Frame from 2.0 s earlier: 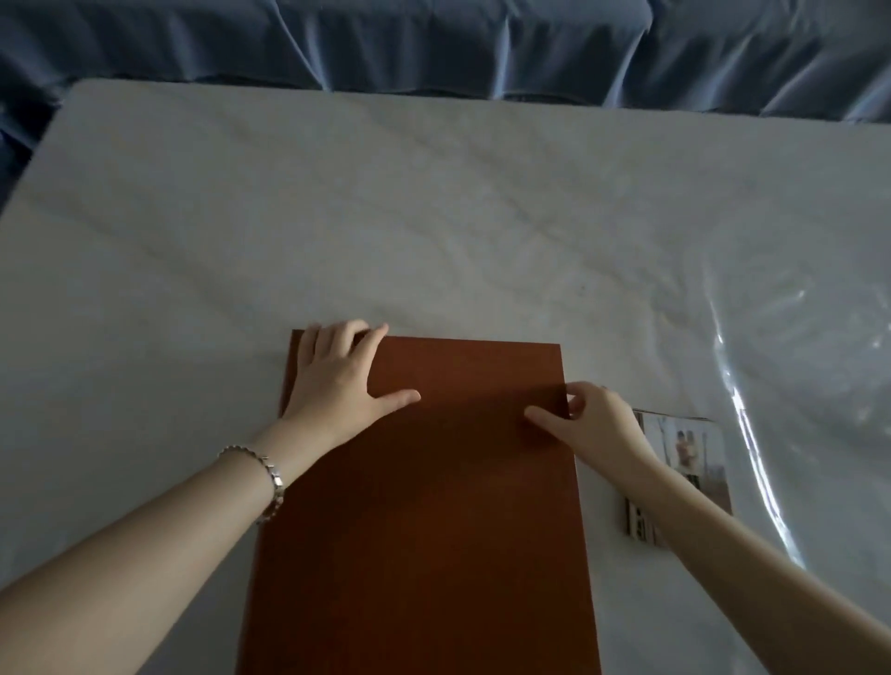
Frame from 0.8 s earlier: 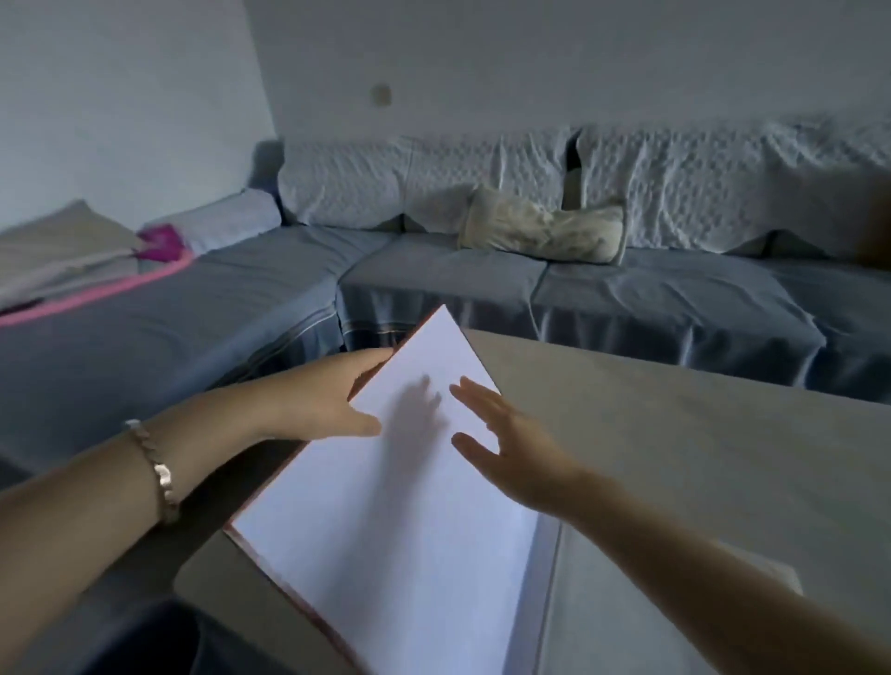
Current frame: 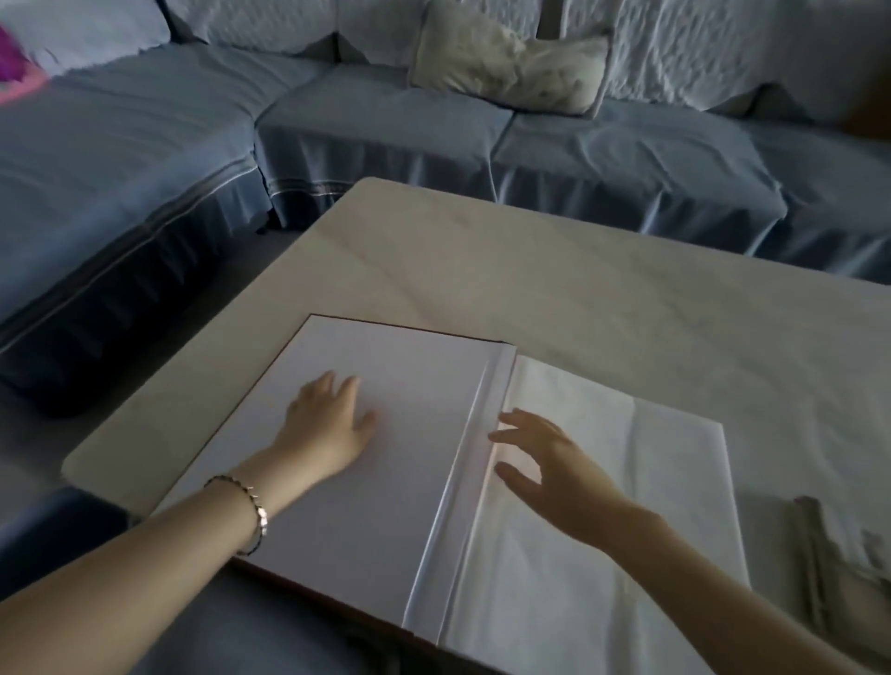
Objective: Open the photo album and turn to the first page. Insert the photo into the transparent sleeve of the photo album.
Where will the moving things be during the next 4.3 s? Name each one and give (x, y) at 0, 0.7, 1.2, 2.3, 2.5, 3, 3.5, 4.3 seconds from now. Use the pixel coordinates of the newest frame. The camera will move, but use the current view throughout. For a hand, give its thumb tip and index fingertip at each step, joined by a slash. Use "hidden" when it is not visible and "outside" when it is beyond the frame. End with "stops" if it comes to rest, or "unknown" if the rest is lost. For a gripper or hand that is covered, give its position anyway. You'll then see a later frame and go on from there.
brown photo album: (466, 501) (484, 486) stops
photo of adult holding child outdoors: (856, 578) (873, 587) outside (578, 395) (595, 403) (629, 452) (660, 465) (682, 474)
left hand: (368, 405)/(346, 371) (589, 509)/(543, 477) (590, 508)/(546, 473) (577, 412)/(559, 349) (587, 416)/(579, 355) (609, 446)/(596, 415) (618, 467)/(624, 445) (653, 474)/(651, 466)
right hand: (485, 460)/(474, 426) (864, 576)/outside outside (683, 536)/(702, 494) (681, 537)/(697, 497) (678, 540)/(695, 501) (688, 565)/(703, 517) (699, 593)/(710, 546)

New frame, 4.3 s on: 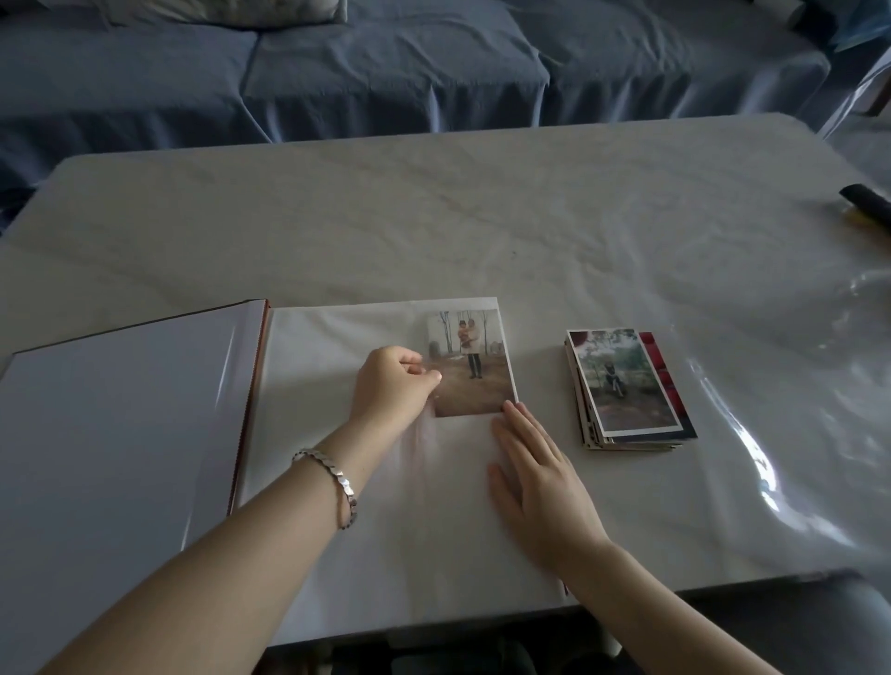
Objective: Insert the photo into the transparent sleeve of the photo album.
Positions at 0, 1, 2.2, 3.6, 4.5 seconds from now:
photo of child among green trees: (624, 381) (624, 381) (464, 395) (409, 534) (485, 521)
left hand: (435, 374)/(428, 368) (439, 383)/(447, 365) (429, 387)/(405, 350) (395, 524)/(377, 458) (438, 524)/(436, 519)
right hand: (492, 464)/(496, 418) (610, 378)/(637, 352) (526, 383)/(503, 380) (489, 413)/(485, 374) (501, 406)/(485, 373)

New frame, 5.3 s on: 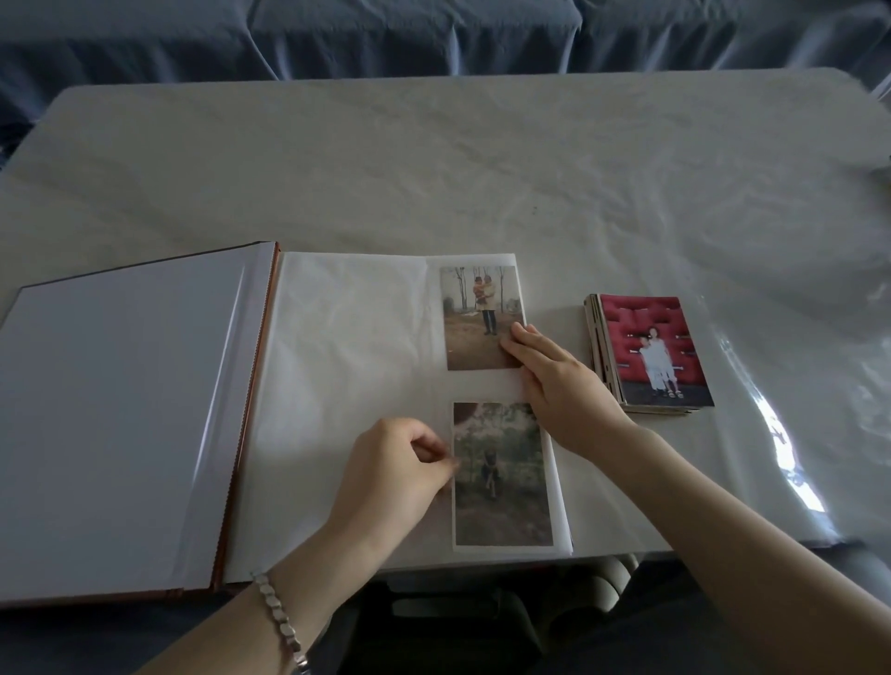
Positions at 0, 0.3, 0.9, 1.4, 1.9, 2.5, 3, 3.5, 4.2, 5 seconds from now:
photo of white-clad figures against red backdrop: (654, 351) (654, 351) (654, 351) (654, 351) (661, 347) (536, 286) (472, 267) (470, 270) (438, 316) (384, 315)
left hand: (460, 456)/(454, 461) (445, 460)/(445, 461) (446, 455)/(440, 439) (420, 358)/(443, 299) (386, 364)/(349, 274) (392, 358)/(386, 305) (395, 358)/(385, 311) (394, 361)/(384, 315) (394, 357)/(367, 300) (365, 391)/(327, 312)
right hand: (522, 362)/(501, 330) (523, 362)/(502, 329) (516, 371)/(520, 361) (538, 352)/(531, 338) (656, 340)/(684, 329) (562, 283)/(557, 286) (509, 275)/(498, 295) (509, 277)/(499, 302) (478, 310)/(470, 330) (424, 313)/(422, 319)

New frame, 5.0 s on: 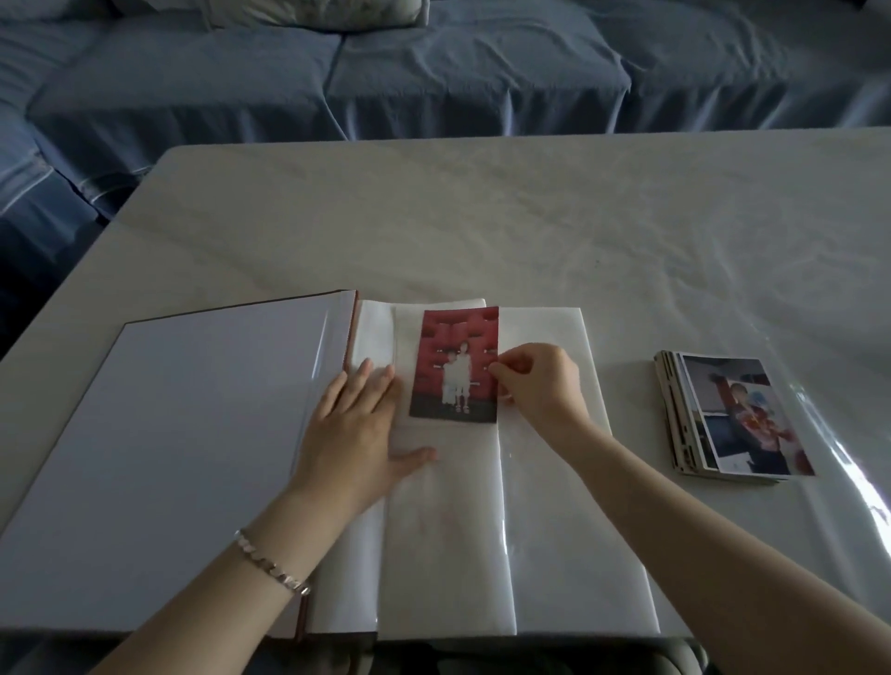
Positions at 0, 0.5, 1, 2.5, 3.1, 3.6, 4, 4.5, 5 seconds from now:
photo of white-clad figures against red backdrop: (455, 365) (434, 367) stops
photo of man with bouquet: (745, 415) (745, 415) (745, 415) (688, 388) (557, 430) (565, 427) (561, 429) (528, 483) (499, 540)
left hand: (442, 442)/(402, 360) (440, 448)/(402, 365) (440, 450)/(400, 380) (425, 440)/(412, 416) (419, 441)/(408, 418) (420, 442)/(410, 419) (419, 443)/(409, 419) (416, 445)/(413, 411) (415, 424)/(426, 390)
right hand: (493, 364)/(492, 370) (459, 363)/(469, 385) (465, 372)/(473, 380) (709, 357)/(712, 357) (596, 419)/(606, 456) (600, 419)/(605, 456) (595, 416)/(600, 454) (562, 466)/(557, 484) (516, 504)/(520, 479)

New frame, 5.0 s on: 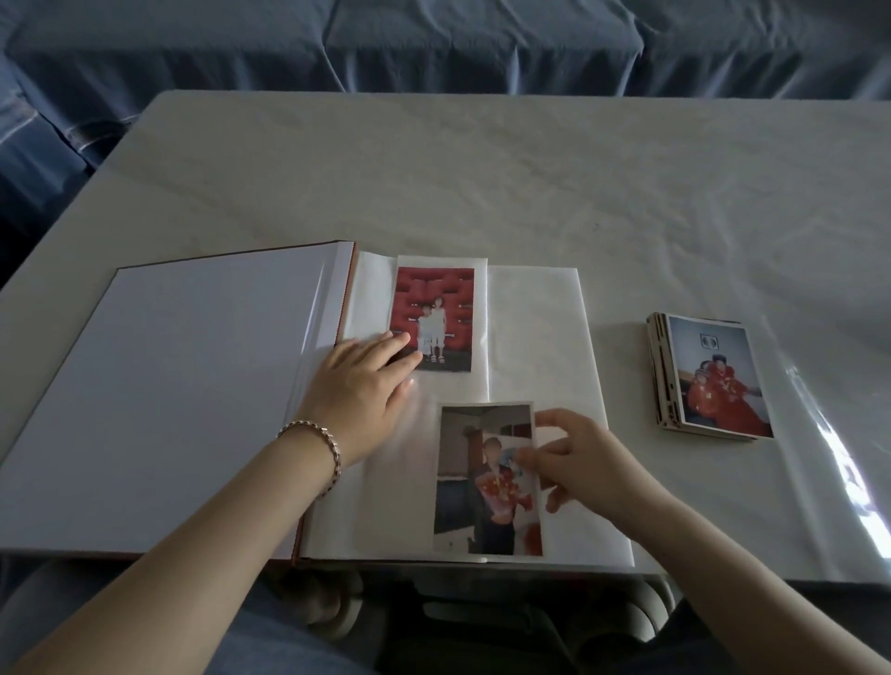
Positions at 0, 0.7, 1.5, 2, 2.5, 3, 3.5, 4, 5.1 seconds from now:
photo of man with bouquet: (487, 480) (443, 476) (421, 471) (419, 473) (412, 475) (450, 479) stops
photo of couple in red: (717, 376) (717, 376) (717, 376) (717, 376) (717, 376) (717, 376) (723, 368) (670, 321) (454, 271)
left hand: (410, 372)/(421, 341) (383, 385)/(408, 358) (385, 381)/(409, 352) (384, 381)/(411, 352) (387, 377)/(414, 348) (485, 370)/(440, 334) (503, 371)/(506, 332) (476, 379)/(517, 371) (438, 263)/(434, 279)
right hand: (505, 447)/(510, 426) (479, 447)/(480, 452) (449, 456)/(462, 461) (459, 450)/(460, 457) (455, 455)/(466, 459) (698, 370)/(706, 359) (729, 369)/(751, 366) (692, 317)/(702, 313) (545, 394)/(551, 359)

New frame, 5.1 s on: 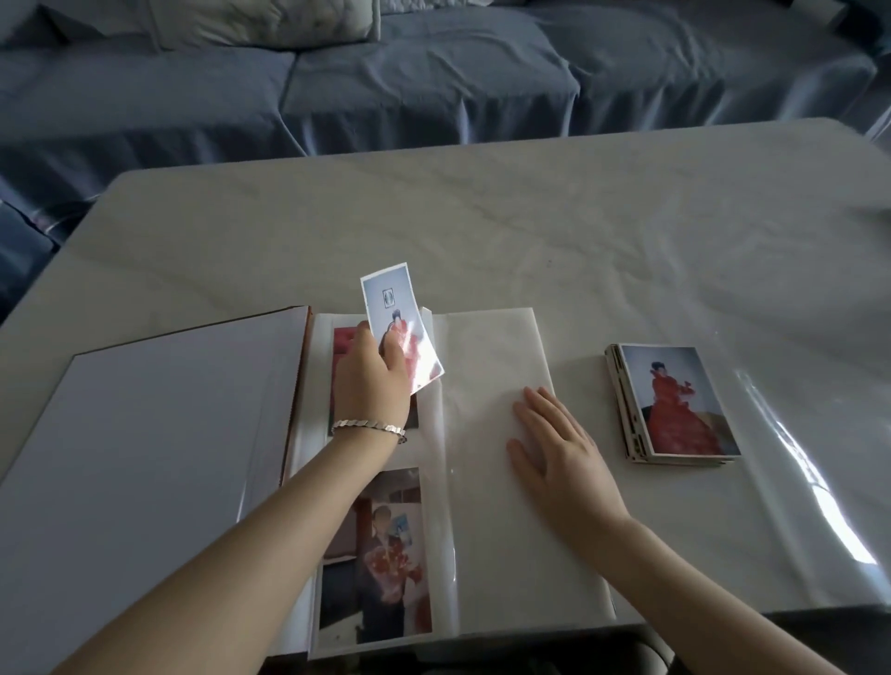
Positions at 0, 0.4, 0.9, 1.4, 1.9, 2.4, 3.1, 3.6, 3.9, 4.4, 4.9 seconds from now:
photo of couple in red: (402, 331) (437, 372) (475, 365) (502, 367) stops
photo of woman in red gown: (677, 401) (677, 401) (677, 401) (677, 401) (677, 401) (677, 401) (679, 393) (688, 405) (601, 400) (422, 432) (406, 439)
left hand: (387, 324)/(385, 340) (429, 357)/(400, 351) (421, 371)/(428, 393) (464, 384)/(461, 365) (478, 375)/(477, 374) (471, 406)/(465, 362) (425, 455)/(448, 424) (456, 449)/(459, 398) (426, 464)/(447, 457) (393, 423)/(383, 428) (381, 436)/(370, 422)
right hand: (510, 440)/(514, 403) (510, 438)/(513, 401) (510, 441)/(512, 403) (532, 465)/(545, 410) (542, 486)/(551, 440) (646, 385)/(658, 367) (712, 390)/(724, 372) (729, 399)/(721, 394) (638, 394)/(636, 389) (525, 438)/(517, 407) (545, 474)/(543, 442)

